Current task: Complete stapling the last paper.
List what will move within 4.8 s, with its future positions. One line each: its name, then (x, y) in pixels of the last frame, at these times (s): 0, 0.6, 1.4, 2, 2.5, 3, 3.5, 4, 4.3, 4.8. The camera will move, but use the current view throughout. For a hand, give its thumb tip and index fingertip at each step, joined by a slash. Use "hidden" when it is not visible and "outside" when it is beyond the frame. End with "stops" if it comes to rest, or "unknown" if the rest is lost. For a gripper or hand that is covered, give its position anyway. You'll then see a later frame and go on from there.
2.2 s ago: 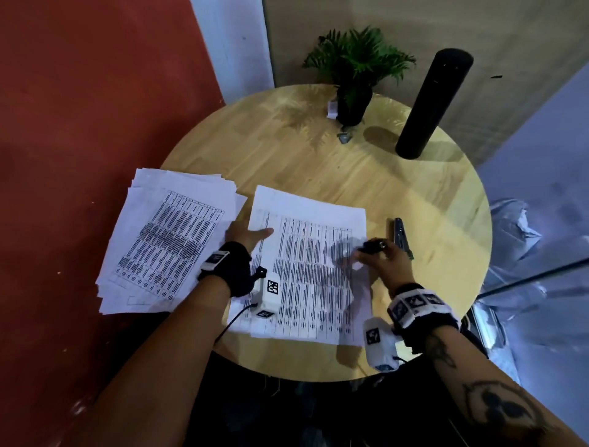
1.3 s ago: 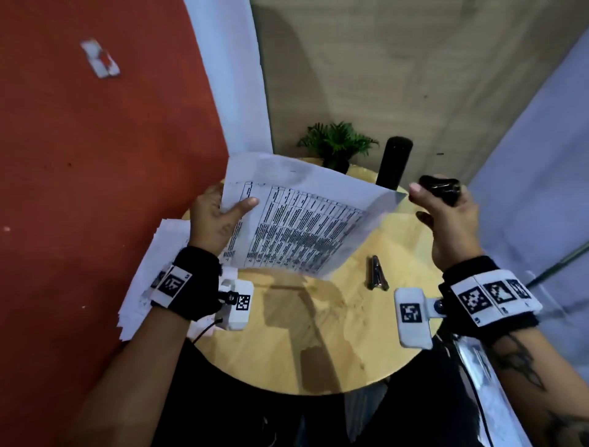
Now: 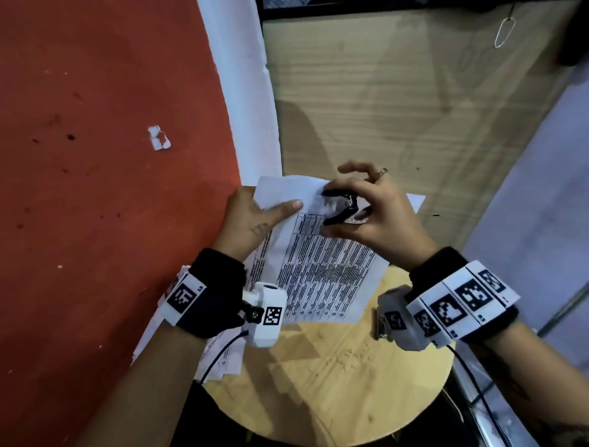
thin set of printed sheets: (322, 258) (322, 272) (324, 277) (319, 282) (329, 277) (314, 258) (300, 243) (309, 255) (320, 264) (320, 274)
black staple remover: (342, 206) (323, 209) (325, 210) (332, 209) (341, 206) (340, 228) (333, 211) (336, 213) (347, 204) (331, 207)
left hand: (302, 199)/(297, 187) (319, 202)/(309, 191) (310, 206)/(304, 207) (312, 209)/(310, 189) (317, 198)/(308, 220) (296, 196)/(287, 205) (289, 206)/(289, 206) (313, 202)/(302, 196) (319, 204)/(314, 212) (320, 199)/(311, 206)
right hand: (318, 231)/(323, 189) (309, 222)/(308, 187) (307, 224)/(311, 195) (306, 220)/(313, 191) (312, 217)/(321, 192) (326, 237)/(330, 220) (318, 234)/(316, 202) (320, 239)/(316, 204) (320, 221)/(329, 185) (316, 219)/(317, 188)

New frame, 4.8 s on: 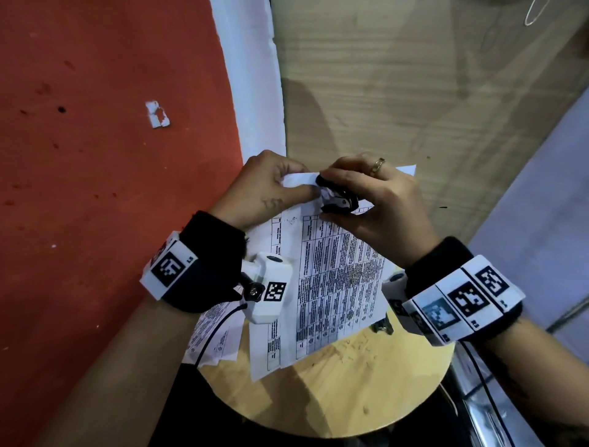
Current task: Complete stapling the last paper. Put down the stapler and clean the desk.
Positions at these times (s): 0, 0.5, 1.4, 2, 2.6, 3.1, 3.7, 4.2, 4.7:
thin set of printed sheets: (322, 267) (321, 264) (314, 266) (311, 274) (327, 275) (328, 268) (270, 265) (197, 302) (213, 306)
black staple remover: (338, 195) (342, 193) (336, 195) (341, 193) (356, 186) (373, 176) (373, 272) (351, 296) (357, 308)
left hand: (325, 187)/(316, 193) (321, 187)/(317, 192) (328, 195)/(322, 195) (327, 195)/(323, 198) (324, 188)/(326, 183) (334, 187)/(321, 193) (255, 201)/(251, 205) (197, 248)/(190, 241) (230, 269)/(226, 250)
right hand: (320, 208)/(322, 174) (323, 212)/(325, 170) (321, 204)/(321, 175) (318, 200)/(325, 176) (323, 198)/(333, 163) (338, 182)/(353, 167) (355, 281)/(364, 271) (337, 305)/(343, 298) (344, 319)/(351, 305)

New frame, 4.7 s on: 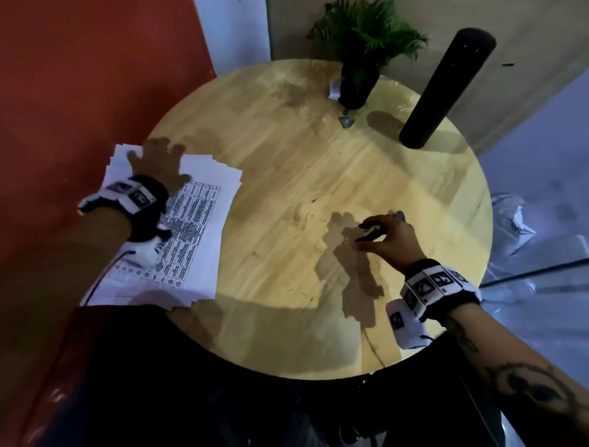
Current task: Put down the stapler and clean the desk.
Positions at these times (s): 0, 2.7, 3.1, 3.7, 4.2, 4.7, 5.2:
black staple remover: (371, 230) (363, 212) stops
small trash bin with pale rim: hidden hidden (396, 368) (378, 376) (382, 373) (387, 372) (389, 374)
loose metal staples: (363, 289) (363, 289) (363, 289) (379, 282) (370, 288) (362, 293) (355, 298)
left hand: (188, 178)/(177, 148) (289, 254)/(263, 236) unknown

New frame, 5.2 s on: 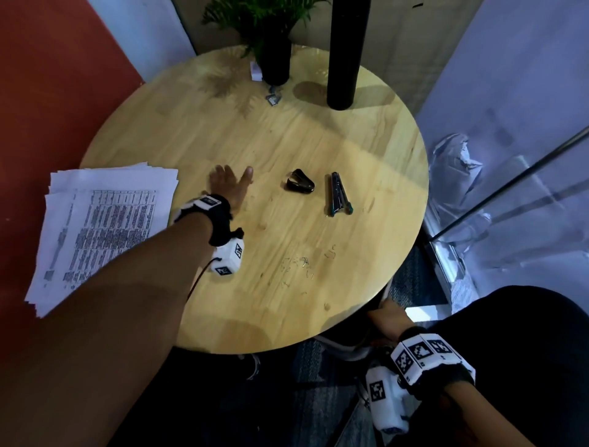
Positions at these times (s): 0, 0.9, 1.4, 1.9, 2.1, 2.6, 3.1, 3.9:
small trash bin with pale rim: (354, 329) (364, 317) (354, 322) (366, 318) (360, 321) (369, 311) (375, 314) (401, 292)
loose metal staples: (302, 265) (302, 265) (328, 254) (330, 264) (330, 264) (330, 264) (330, 264) hidden
left hand: (253, 173)/(229, 170) (200, 253)/(189, 245) (338, 266)/(313, 237) (332, 235)/(317, 220) (350, 265)/(340, 242) (353, 252)/(341, 229) (266, 271)/(250, 258) (416, 317)/(399, 276)
right hand: (368, 314)/(374, 314) (376, 313)/(383, 311) (370, 307)/(373, 309) (375, 312)/(379, 311) (371, 309)/(378, 310) (378, 315)/(379, 314) (388, 324)/(389, 318) (396, 323)/(397, 321)

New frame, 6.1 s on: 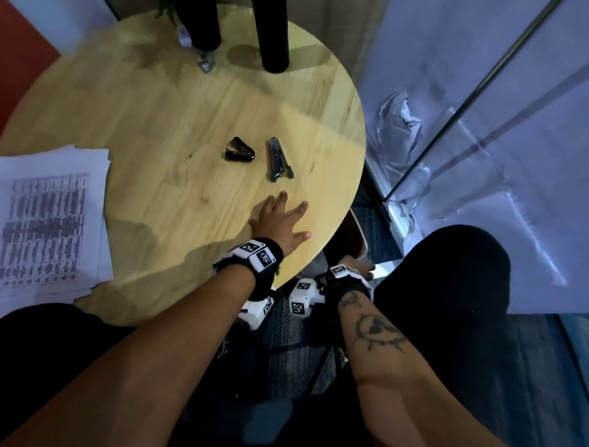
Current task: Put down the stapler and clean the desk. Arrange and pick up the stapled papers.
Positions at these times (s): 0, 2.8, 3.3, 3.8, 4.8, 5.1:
thick stack of printed papers: (51, 229) (71, 220) (86, 217) (111, 209) (114, 199) (106, 183)
left hand: (309, 230)/(305, 201) (21, 245)/(30, 244) (55, 238)/(69, 248) (81, 228)/(83, 225) (23, 216)/(24, 176) (35, 186)/(5, 166)
right hand: (351, 260)/(359, 264) (90, 219)/(120, 210) (115, 212)/(127, 210) (151, 188)/(163, 181) (197, 174)/(188, 132) (175, 158)/(175, 129)

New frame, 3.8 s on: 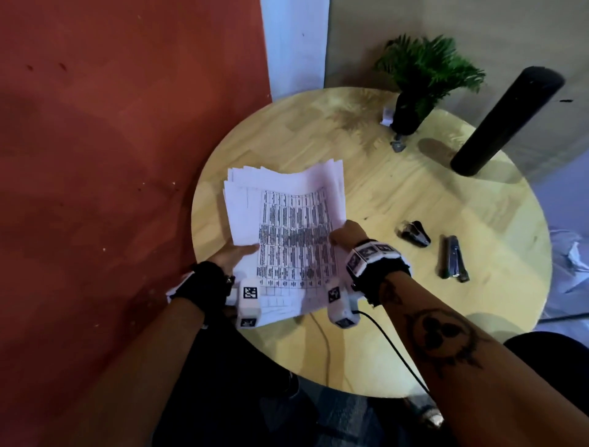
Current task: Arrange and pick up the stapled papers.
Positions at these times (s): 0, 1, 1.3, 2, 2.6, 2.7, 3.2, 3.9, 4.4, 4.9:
thick stack of printed papers: (289, 238) (392, 282) (395, 267) (400, 282) (402, 291) (402, 294) (383, 268) (388, 292) (386, 299) (387, 262)
left hand: (259, 244)/(254, 238) (340, 265)/(319, 219) (335, 234)/(327, 212) (309, 173)/(284, 190) (308, 178)/(289, 194) (305, 179)/(283, 189) (317, 249)/(293, 217) (304, 184)/(291, 202) (343, 215)/(301, 208) (309, 196)/(304, 186)
right hand: (332, 237)/(338, 232) (433, 265)/(445, 228) (430, 248)/(441, 224) (419, 252)/(471, 211) (431, 245)/(462, 197) (435, 243)/(464, 200) (429, 255)/(429, 235) (431, 261)/(461, 200) (441, 250)/(432, 224) (464, 200)/(462, 180)

